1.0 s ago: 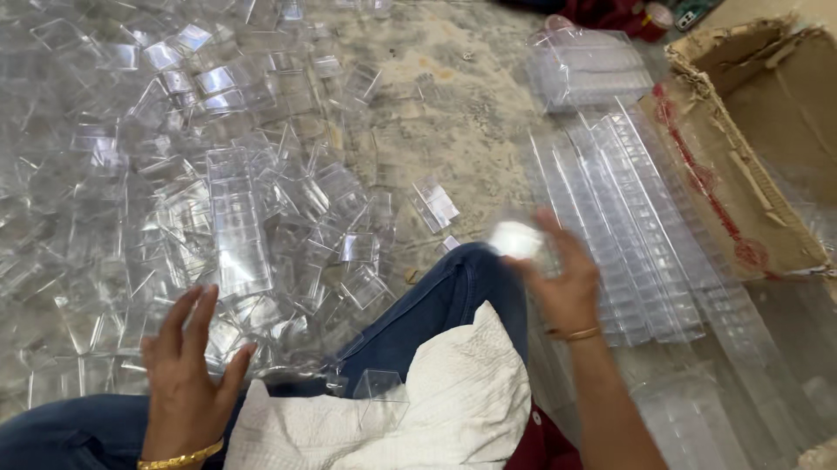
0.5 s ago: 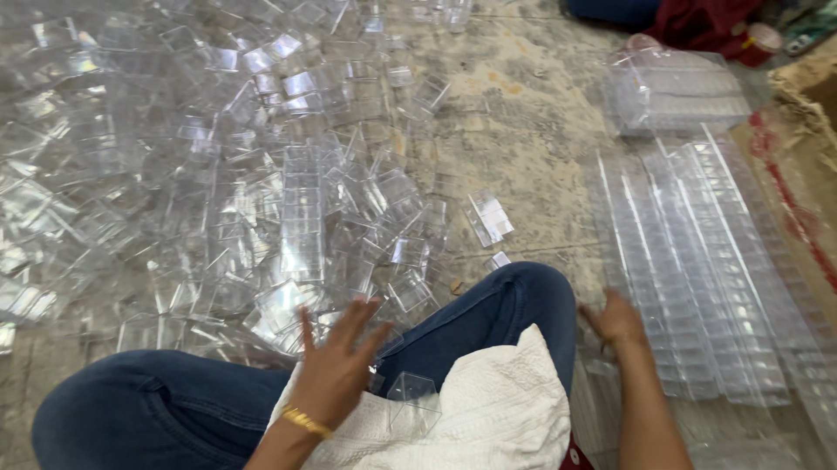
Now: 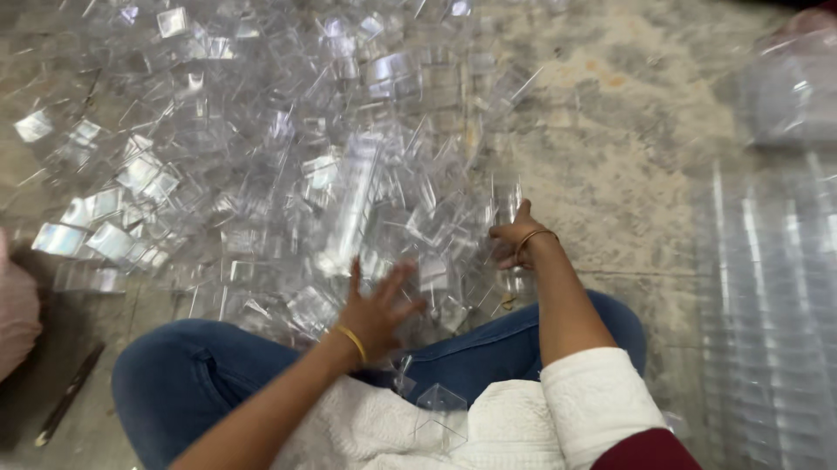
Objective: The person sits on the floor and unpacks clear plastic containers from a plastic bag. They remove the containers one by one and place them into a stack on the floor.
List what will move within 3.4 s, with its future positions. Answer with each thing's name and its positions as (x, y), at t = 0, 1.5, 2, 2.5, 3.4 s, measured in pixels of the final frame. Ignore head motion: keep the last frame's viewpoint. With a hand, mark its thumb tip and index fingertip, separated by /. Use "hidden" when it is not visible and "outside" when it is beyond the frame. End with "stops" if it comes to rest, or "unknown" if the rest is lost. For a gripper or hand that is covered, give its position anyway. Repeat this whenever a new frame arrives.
clear plastic bag: (281, 320) (339, 356) (354, 346) (330, 349) (255, 323)
small clear plastic container: hidden (226, 340) (207, 346) (172, 353) (172, 353)
left hand: (399, 351)/(426, 300) (378, 317)/(374, 294) (212, 350)/(215, 343) (294, 281)/(294, 293) (305, 294)/(311, 290)
right hand: (491, 231)/(528, 202) (405, 278)/(447, 225) (398, 300)/(444, 320) (385, 302)/(424, 309) (384, 258)/(381, 243)

